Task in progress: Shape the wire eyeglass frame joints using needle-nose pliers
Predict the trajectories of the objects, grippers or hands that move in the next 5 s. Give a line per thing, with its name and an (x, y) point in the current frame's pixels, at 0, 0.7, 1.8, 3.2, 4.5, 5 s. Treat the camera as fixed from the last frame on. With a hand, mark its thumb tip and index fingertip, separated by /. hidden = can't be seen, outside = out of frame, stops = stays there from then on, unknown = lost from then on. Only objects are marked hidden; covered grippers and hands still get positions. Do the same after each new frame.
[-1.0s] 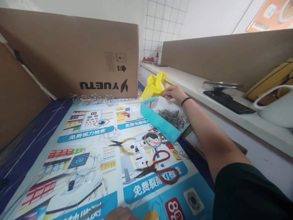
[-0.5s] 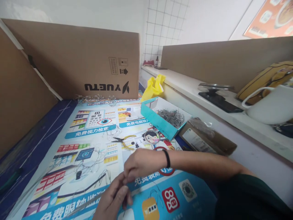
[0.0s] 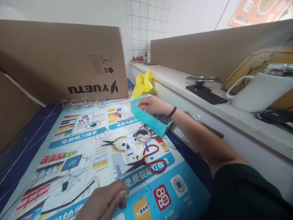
teal cardboard box of small metal parts: (152, 116) (156, 114) (152, 114) (154, 109) (156, 114) (157, 115)
left hand: (127, 192)/(126, 207) (152, 131)/(155, 132) (150, 134)/(151, 136) (157, 121)/(156, 125) (153, 132)/(153, 136) (154, 132)/(153, 136)
right hand: (142, 109)/(138, 110) (167, 109)/(165, 108) (151, 118)/(145, 111) (158, 99)/(152, 97) (151, 113)/(151, 114) (156, 115)/(155, 115)

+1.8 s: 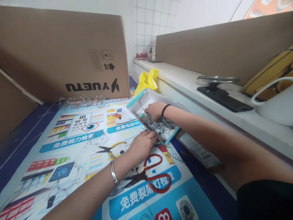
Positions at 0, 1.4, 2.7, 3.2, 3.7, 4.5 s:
teal cardboard box of small metal parts: (156, 119) (159, 113) (160, 118) (162, 119) stops
left hand: (153, 142)/(153, 144) (162, 128)/(160, 132) (156, 140)/(156, 145) (157, 139)/(156, 144) (158, 139)/(157, 143) (162, 137)/(160, 141)
right hand: (154, 122)/(147, 114) (163, 101)/(156, 99) (155, 116)/(154, 117) (160, 118)/(158, 118) (154, 118)/(146, 115) (153, 110)/(154, 109)

